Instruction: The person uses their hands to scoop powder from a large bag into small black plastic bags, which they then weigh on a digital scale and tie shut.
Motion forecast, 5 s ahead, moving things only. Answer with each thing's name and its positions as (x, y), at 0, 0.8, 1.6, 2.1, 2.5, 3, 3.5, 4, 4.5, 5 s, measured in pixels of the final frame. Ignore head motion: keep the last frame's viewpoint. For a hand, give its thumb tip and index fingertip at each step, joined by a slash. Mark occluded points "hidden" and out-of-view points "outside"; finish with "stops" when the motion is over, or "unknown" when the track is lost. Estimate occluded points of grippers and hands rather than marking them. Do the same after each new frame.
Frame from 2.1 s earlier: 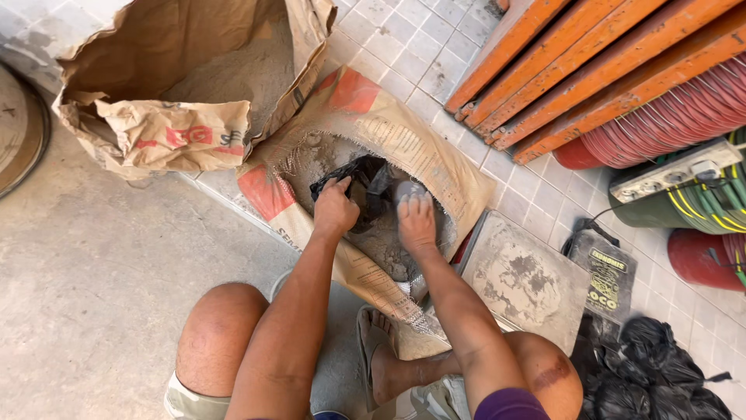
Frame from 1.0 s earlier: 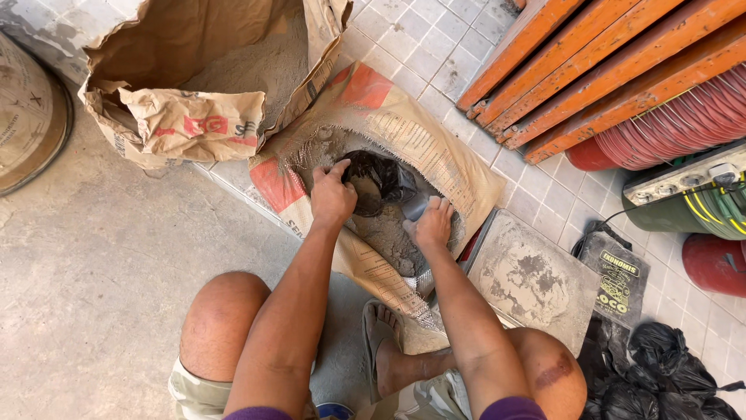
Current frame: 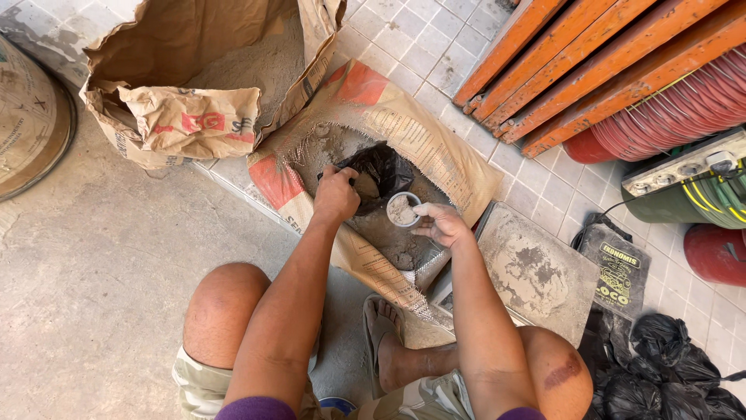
small black plastic bag: (377, 176) (344, 170) (367, 174) (361, 174) (362, 174) (341, 163) (343, 181) (358, 176) stops
gray plastic scoop cup: (403, 210) (361, 165) (362, 219) (351, 217) (391, 190) (353, 167) (361, 160) (408, 213) (408, 200) (365, 227)
left hand: (346, 187)/(353, 175) (335, 183)/(336, 161) (343, 174)/(345, 149) (337, 173)/(338, 148) (342, 176)/(344, 153) (337, 178)/(336, 154) (328, 181)/(329, 158) (334, 176)/(334, 153) stops
right hand: (413, 208)/(413, 206) (368, 188)/(367, 164) (356, 234)/(371, 221) (360, 219)/(371, 218) (401, 187)/(403, 189) (345, 182)/(369, 153) (362, 183)/(371, 159) (399, 227)/(424, 208) (399, 216)/(425, 198) (358, 240)/(377, 223)

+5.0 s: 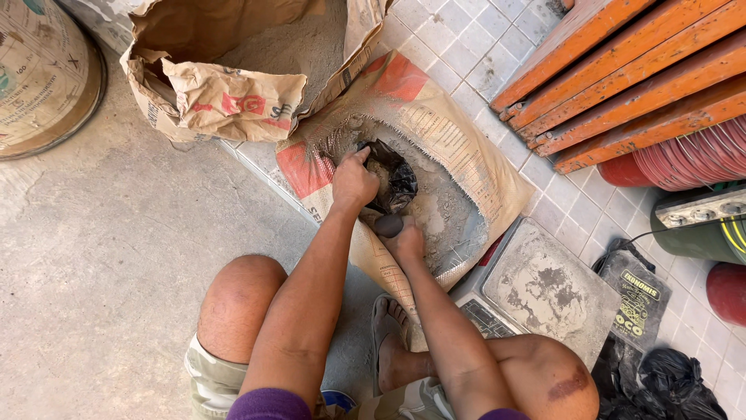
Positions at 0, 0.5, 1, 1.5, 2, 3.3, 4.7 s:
gray plastic scoop cup: (388, 225) (387, 230) (407, 225) (402, 172) (411, 180) (405, 163) (405, 230)
left hand: (366, 173)/(369, 150) (364, 176)/(367, 152) (367, 187)/(379, 162) (368, 178)/(376, 151) (365, 176)/(374, 151) (374, 171)/(384, 148) (363, 165)/(377, 145)
right hand: (380, 238)/(401, 223) (385, 232)/(401, 226) (418, 223)/(420, 222) (385, 183)/(418, 167) (417, 182)/(436, 184) (398, 168)/(418, 161) (427, 167)/(424, 172)

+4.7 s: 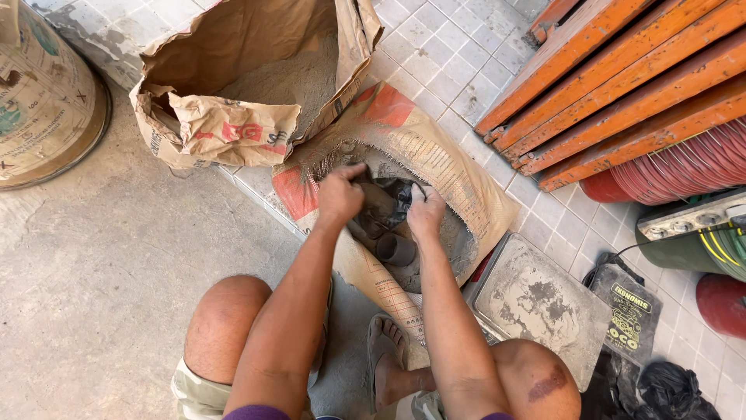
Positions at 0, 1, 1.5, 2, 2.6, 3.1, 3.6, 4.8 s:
small black plastic bag: (381, 205) (387, 202) (398, 213) (395, 206) (387, 203) (369, 216) (393, 208) (409, 216)
gray plastic scoop cup: (395, 249) (393, 248) (404, 242) (369, 238) (402, 228) (392, 188) (424, 254) (391, 248)
left hand: (352, 186)/(366, 167) (362, 174)/(369, 164) (401, 174)/(407, 148) (385, 188)/(389, 169) (384, 186)/(382, 171) (378, 182)/(377, 165) (393, 181)/(391, 164) (414, 192)/(423, 178)
right hand: (415, 187)/(412, 192) (406, 246)/(420, 235) (405, 247)/(412, 246) (355, 237)/(376, 236) (410, 224)/(420, 219) (382, 205)/(406, 178) (425, 248)/(431, 241) (442, 209)/(440, 203)

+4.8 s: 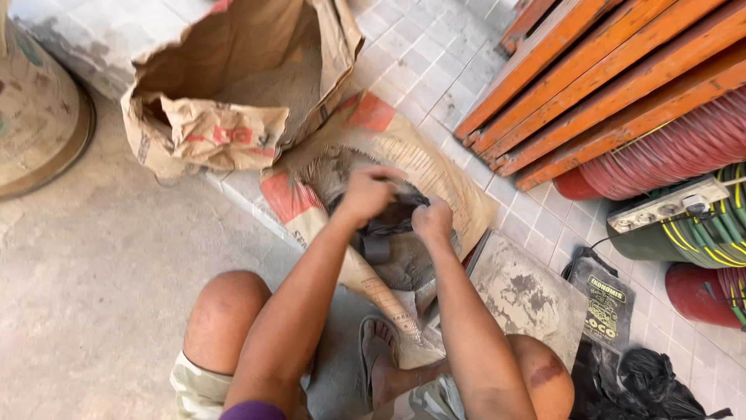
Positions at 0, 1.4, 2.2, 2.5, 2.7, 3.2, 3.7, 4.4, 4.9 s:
small black plastic bag: (393, 213) (563, 313) (576, 308) (579, 310) (578, 309) (541, 270) (386, 210) stops
gray plastic scoop cup: (375, 249) (375, 249) (375, 249) (375, 249) (375, 249) (375, 249) (375, 249) (384, 245) (427, 215)
left hand: (395, 190)/(403, 176) (578, 288)/(588, 275) (584, 296)/(568, 276) (592, 299)/(572, 282) (590, 297)/(571, 283) (547, 229)/(541, 231) (384, 172)/(370, 168) (371, 177)/(356, 174) (375, 189)/(368, 191)
right hand: (424, 206)/(422, 201) (584, 314)/(589, 315) (585, 309)/(622, 311) (585, 312)/(621, 313) (589, 313)/(621, 316) (590, 254)/(590, 255) (428, 193)/(428, 194) (386, 259)/(394, 251) (425, 236)/(426, 210)

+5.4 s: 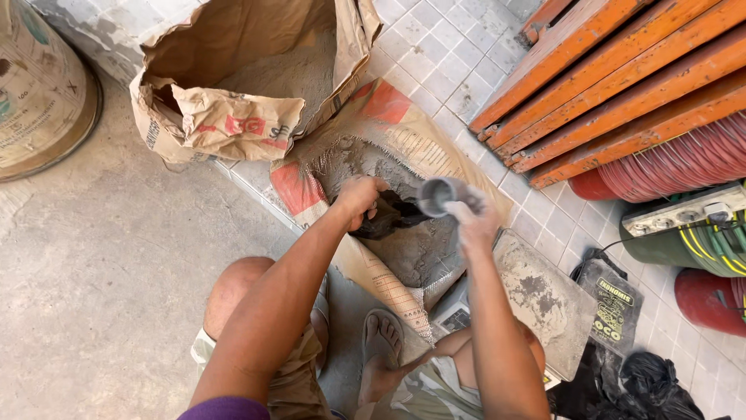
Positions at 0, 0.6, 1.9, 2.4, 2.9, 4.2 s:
small black plastic bag: (390, 211) (381, 208) (386, 211) (381, 211) (379, 211) (413, 213)
gray plastic scoop cup: (443, 197) (385, 203) (419, 253) (418, 197) (424, 214) (398, 241)
left hand: (384, 184)/(382, 187) (377, 190)/(375, 191) (376, 176)/(369, 177) (384, 177)/(367, 173) (379, 178)/(367, 175) (407, 175)/(402, 171)
right hand: (442, 204)/(458, 186) (376, 211)/(400, 196) (430, 243)/(430, 227) (411, 213)/(436, 184) (435, 211)/(443, 202) (434, 206)/(430, 206)

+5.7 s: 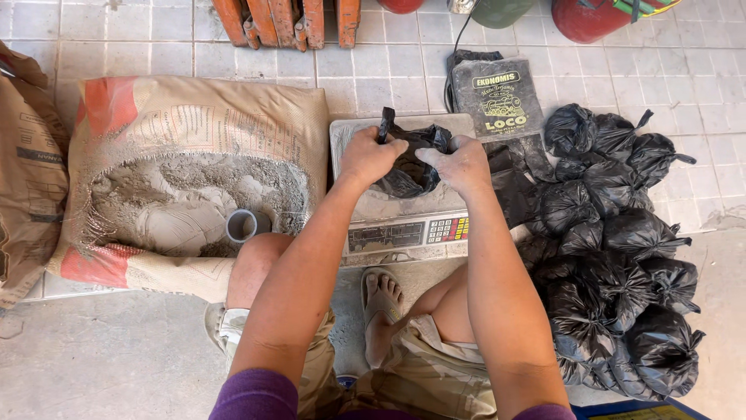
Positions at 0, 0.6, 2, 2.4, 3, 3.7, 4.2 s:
small black plastic bag: (410, 162) (409, 162) (170, 218) (126, 219) (125, 241) (121, 246) (133, 225)
gray plastic scoop cup: (242, 226) (242, 226) (242, 226) (236, 229) (161, 189) (181, 183) (246, 234)
left hand: (401, 143)/(396, 146) (403, 142)/(394, 143) (98, 200)/(105, 202) (78, 198)/(86, 200) (97, 224)/(102, 208) (68, 221)/(84, 216) (85, 217)/(96, 211)
right hand: (420, 154)/(438, 157) (421, 148)/(446, 145) (192, 180)/(187, 170) (227, 252)/(220, 224) (140, 232)/(94, 188) (141, 237)/(144, 186) (218, 260)/(233, 219)

